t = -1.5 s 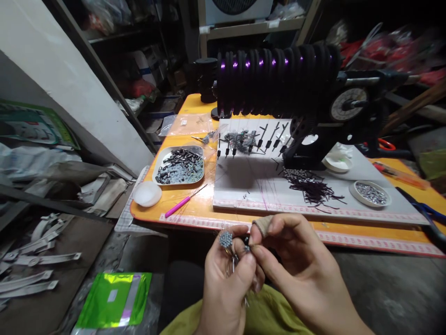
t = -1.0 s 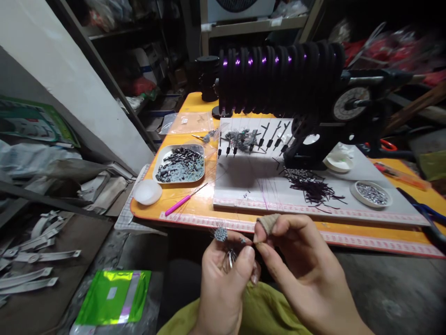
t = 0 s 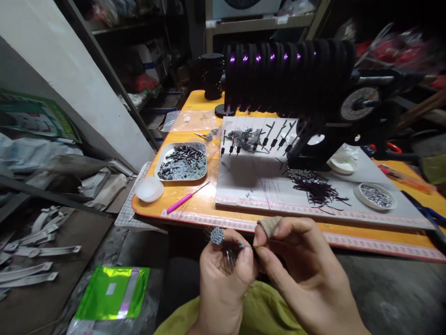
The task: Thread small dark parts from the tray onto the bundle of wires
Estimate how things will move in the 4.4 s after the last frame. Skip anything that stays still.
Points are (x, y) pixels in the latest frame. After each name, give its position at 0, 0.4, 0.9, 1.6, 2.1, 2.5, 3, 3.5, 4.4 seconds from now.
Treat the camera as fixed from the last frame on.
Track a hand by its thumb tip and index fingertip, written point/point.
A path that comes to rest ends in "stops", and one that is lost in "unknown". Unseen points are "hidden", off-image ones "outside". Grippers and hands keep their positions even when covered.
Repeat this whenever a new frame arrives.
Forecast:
bundle of wires with gray beaded tips: (219, 239) (219, 245) (220, 246) (222, 250) (222, 249) (224, 249) (218, 244) (219, 244) (211, 243)
left hand: (253, 245)/(245, 253) (248, 248)/(243, 254) (247, 253)/(244, 254) (242, 253)/(244, 256) (242, 253)/(244, 255) (243, 254)/(243, 254) (245, 254)/(238, 253) (246, 257)/(238, 250) (245, 252)/(235, 251)
right hand: (263, 250)/(276, 242) (263, 249)/(280, 239) (261, 251)/(279, 241) (258, 255)/(276, 247) (255, 254)/(272, 246) (256, 251)/(271, 246) (259, 252)/(272, 240) (257, 255)/(270, 244) (256, 254)/(253, 235)

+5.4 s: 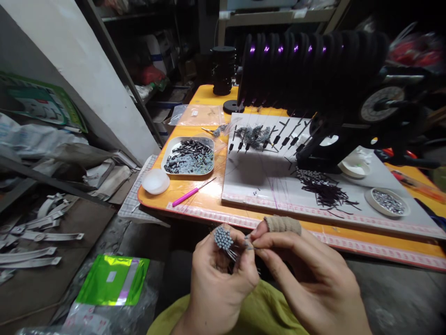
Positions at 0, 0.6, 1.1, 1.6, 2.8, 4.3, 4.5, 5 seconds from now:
bundle of wires with gray beaded tips: (224, 241) (221, 238) (221, 242) (217, 238) (215, 241) (222, 240) stops
left hand: (251, 253)/(247, 250) (250, 247)/(244, 249) (253, 253)/(246, 251) (251, 247)/(242, 251) stops
right hand: (262, 248)/(256, 248) (262, 247)/(258, 247) (263, 249)/(257, 249) (259, 246)/(254, 246) (257, 250)/(250, 248) (260, 249)/(254, 259) (265, 258)/(256, 244) (265, 256)/(255, 244)

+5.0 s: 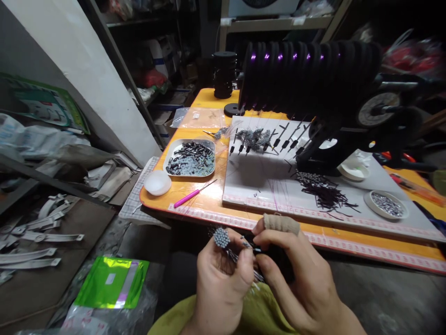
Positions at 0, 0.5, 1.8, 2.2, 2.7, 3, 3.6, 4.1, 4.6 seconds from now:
bundle of wires with gray beaded tips: (223, 241) (228, 242) (229, 244) (230, 251) (212, 225) (210, 223) (218, 238) (217, 237) (222, 245)
small dark bead: hidden hidden (258, 197) (258, 197) (257, 194) (257, 204) (256, 243) (254, 248) hidden
left hand: (251, 247)/(246, 251) (254, 249)/(251, 253) (258, 249)/(250, 254) (253, 252)/(256, 258) (233, 227)/(237, 229) (233, 225)/(233, 226) (248, 241)/(246, 243) (248, 241)/(244, 245) (255, 255)/(246, 259)
right hand: (266, 257)/(256, 245) (266, 251)/(261, 262) (273, 256)/(267, 257) (270, 258)/(265, 261) (264, 189)/(263, 188) (274, 193)/(269, 191) (268, 245)/(275, 237) (267, 252)/(278, 250) (268, 254)/(273, 244)

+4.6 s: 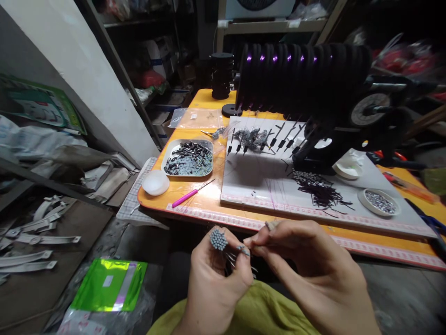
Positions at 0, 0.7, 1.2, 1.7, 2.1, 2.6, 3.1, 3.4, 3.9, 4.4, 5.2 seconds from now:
left hand: (252, 252)/(243, 256) (251, 259)/(241, 255) (252, 256)/(243, 248) (250, 257)/(245, 249) (248, 257)/(246, 252) (246, 260)/(245, 257) (256, 256)/(244, 250) (253, 254)/(241, 248) (248, 258)/(244, 253) (248, 258)/(245, 253) (250, 255)/(244, 251)
right hand: (265, 250)/(269, 241) (266, 253)/(268, 243) (265, 255)/(262, 247) (269, 254)/(261, 242) (269, 255)/(261, 249) (269, 252)/(259, 250) (261, 252)/(253, 250) stops

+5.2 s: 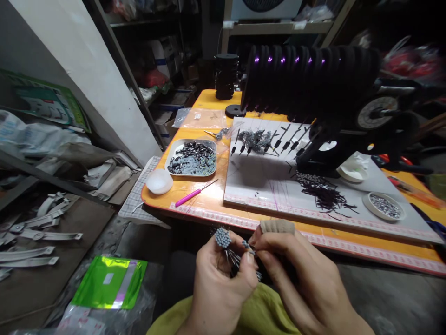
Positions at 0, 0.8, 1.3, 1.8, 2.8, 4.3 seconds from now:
left hand: (254, 256)/(249, 252) (253, 250)/(250, 252) (255, 258)/(248, 251) (256, 252)/(250, 252) (263, 254)/(252, 254) (259, 247)/(251, 250)

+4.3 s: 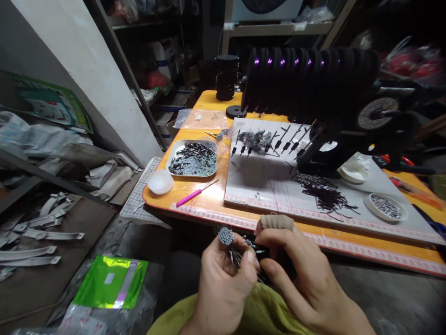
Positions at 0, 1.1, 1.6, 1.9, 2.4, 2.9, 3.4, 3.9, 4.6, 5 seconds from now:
bundle of wires with gray beaded tips: (227, 239) (224, 241) (224, 235) (236, 241) (236, 243) (235, 243) (237, 243) (211, 227) (200, 223) (204, 228)
small dark bead: hidden hidden hidden hidden (261, 195) (261, 195) (261, 195) (261, 195) (257, 216) (253, 230)
left hand: (258, 247)/(251, 250) (253, 243)/(241, 249) (249, 239)/(242, 239) (265, 245)/(259, 247) (266, 248)/(264, 254) (268, 249)/(262, 253) (268, 252)/(263, 254) (232, 230)/(234, 236) (229, 223)/(223, 221) (233, 229)/(224, 224)

